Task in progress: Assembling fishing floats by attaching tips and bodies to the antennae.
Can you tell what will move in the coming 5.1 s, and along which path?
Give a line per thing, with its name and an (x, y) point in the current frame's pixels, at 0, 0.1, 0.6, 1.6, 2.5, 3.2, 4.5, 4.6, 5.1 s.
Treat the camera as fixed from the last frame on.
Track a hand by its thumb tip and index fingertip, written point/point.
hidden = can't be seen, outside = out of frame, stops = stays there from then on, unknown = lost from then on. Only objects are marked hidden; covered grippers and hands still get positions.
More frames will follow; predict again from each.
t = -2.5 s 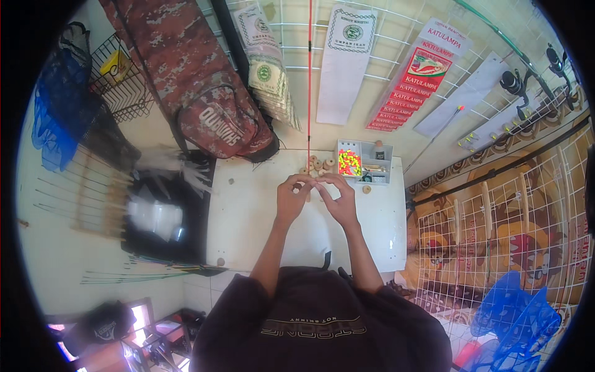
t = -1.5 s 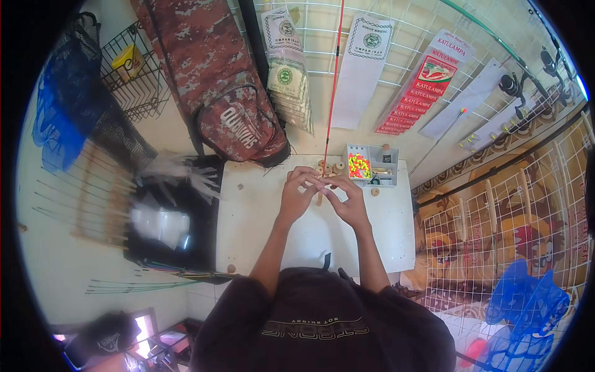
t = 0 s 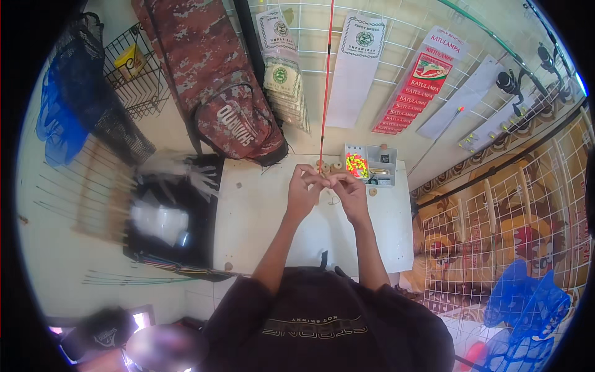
red fishing rod with wooden handle: (325, 100) (325, 101) (331, 97) (331, 106) (339, 108) (342, 109) (343, 108) (343, 107) (339, 88)
left hand: (323, 178)/(311, 173) (325, 167)/(312, 157) (324, 150)/(321, 146) (321, 171)/(322, 161) (324, 174)/(323, 164) (323, 174)/(324, 165) (324, 175)/(325, 167) (325, 175)/(326, 166) (325, 167)/(327, 158)
right hand: (328, 183)/(325, 179) (341, 172)/(339, 172) (343, 168)/(344, 164) (333, 173)/(332, 168) (333, 173)/(333, 167) (332, 173)/(332, 168) (336, 166)/(337, 162) (336, 163)/(337, 158) (331, 159)/(334, 155)

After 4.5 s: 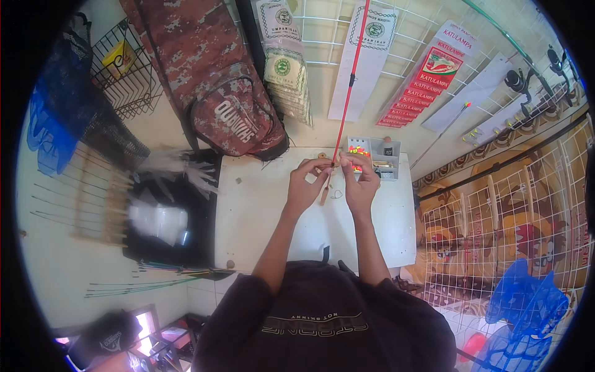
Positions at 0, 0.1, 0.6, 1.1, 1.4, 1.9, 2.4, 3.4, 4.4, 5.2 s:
red fishing rod with wooden handle: (348, 100) (348, 100) (345, 81) (337, 63) (354, 56) (366, 43) (376, 33) (368, 43) (361, 47) (373, 52)
left hand: (328, 171)/(329, 163) (329, 171)/(331, 161) (330, 163)/(332, 154) (334, 141)/(333, 133) (341, 136)/(338, 127) (350, 120)/(345, 109) (356, 114)/(350, 102) (353, 108)/(349, 99) (351, 105)/(350, 100) (360, 111)/(358, 101)
right hand: (341, 162)/(343, 158) (342, 159)/(343, 155) (337, 156)/(341, 152) (349, 140)/(351, 133) (355, 131)/(358, 123) (364, 117)/(372, 103) (370, 112)/(391, 113) (366, 113)/(389, 119) (367, 115)/(374, 105) (371, 116)/(381, 110)

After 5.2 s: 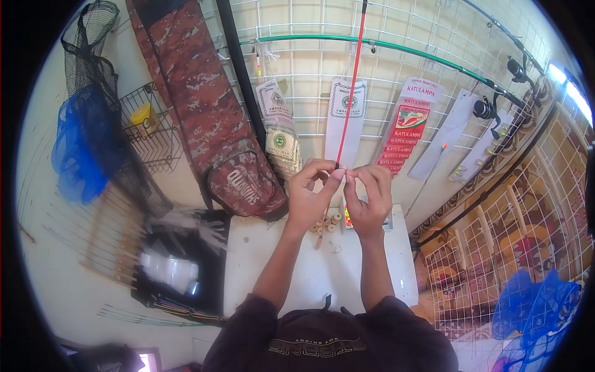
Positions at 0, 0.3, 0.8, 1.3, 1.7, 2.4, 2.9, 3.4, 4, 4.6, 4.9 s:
red fishing rod with wooden handle: (346, 126) (344, 126) (347, 126) (346, 127) (342, 126) (335, 119) (336, 120) (336, 121) (334, 124) (334, 122) (338, 115)
left hand: (340, 175)/(338, 167) (338, 175)/(333, 163) (339, 178)/(334, 167) (338, 177)/(333, 167) (335, 173)/(333, 162) (329, 168)/(329, 161) (330, 168)/(329, 162) (330, 168)/(327, 155) (328, 170)/(330, 160) (328, 168)/(329, 163) (331, 170)/(332, 165)
right hand: (348, 177)/(354, 172) (347, 178)/(353, 172) (347, 179)/(352, 173) (345, 178)/(351, 173) (345, 175)/(350, 170) (339, 175)/(342, 167) (339, 177)/(343, 171) (339, 175)/(343, 169) (339, 175)/(343, 170) (335, 172)/(340, 159) (337, 166)/(339, 158)

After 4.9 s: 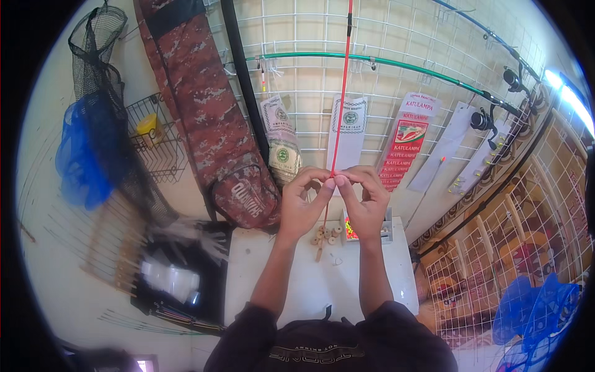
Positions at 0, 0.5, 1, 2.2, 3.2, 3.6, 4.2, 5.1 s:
red fishing rod with wooden handle: (338, 130) (339, 123) (341, 125) (356, 181) (373, 335) (346, 315) (340, 283) (328, 275)
left hand: (332, 184)/(333, 179) (333, 184)/(333, 180) (333, 184)/(334, 177) (347, 234)/(346, 226) (372, 357)/(371, 346) (346, 347)/(344, 336) (331, 326)/(331, 318) (326, 308)/(326, 303)
right hand: (338, 180)/(339, 172) (346, 176)/(349, 169) (345, 176)/(346, 172) (358, 232)/(355, 225) (386, 356)/(383, 346) (355, 348)/(354, 339) (338, 333)/(336, 327) (335, 315)/(335, 311)

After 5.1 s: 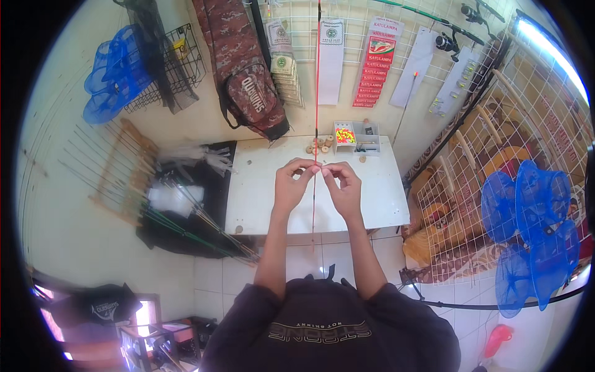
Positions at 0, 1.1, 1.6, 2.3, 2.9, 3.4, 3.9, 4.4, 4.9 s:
red fishing rod with wooden handle: (316, 133) (322, 130) (328, 130) (326, 132) (324, 135) (317, 137) stops
left hand: (316, 168)/(316, 166) (320, 178)/(321, 174) (323, 178)/(324, 173) (323, 176)/(323, 170) (319, 176)/(317, 172) stops
right hand: (324, 171)/(324, 168) (325, 161)/(326, 155) (326, 163)/(327, 156) (330, 162)/(329, 161) (326, 166)/(324, 166) (320, 168)/(318, 168) stops

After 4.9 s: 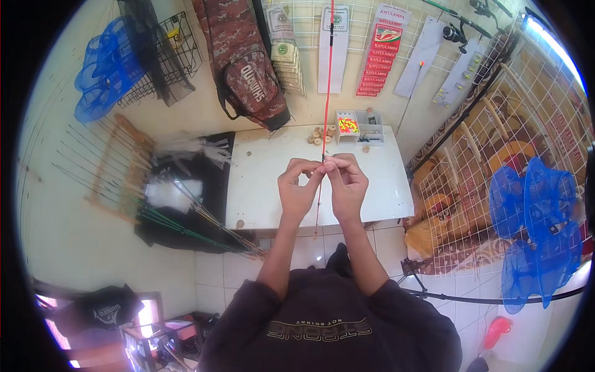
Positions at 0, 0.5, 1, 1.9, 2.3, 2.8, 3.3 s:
left hand: (324, 170)/(321, 166) (326, 170)/(325, 165) (327, 170)/(326, 166) (326, 174)/(323, 172) (311, 159)/(312, 152) (318, 154)/(319, 149) (322, 170)/(323, 164)
right hand: (326, 166)/(325, 160) (327, 166)/(329, 155) (330, 163)/(330, 157) (328, 155)/(327, 152) (322, 160)/(322, 158) (326, 165)/(326, 162) (331, 159)/(349, 133)

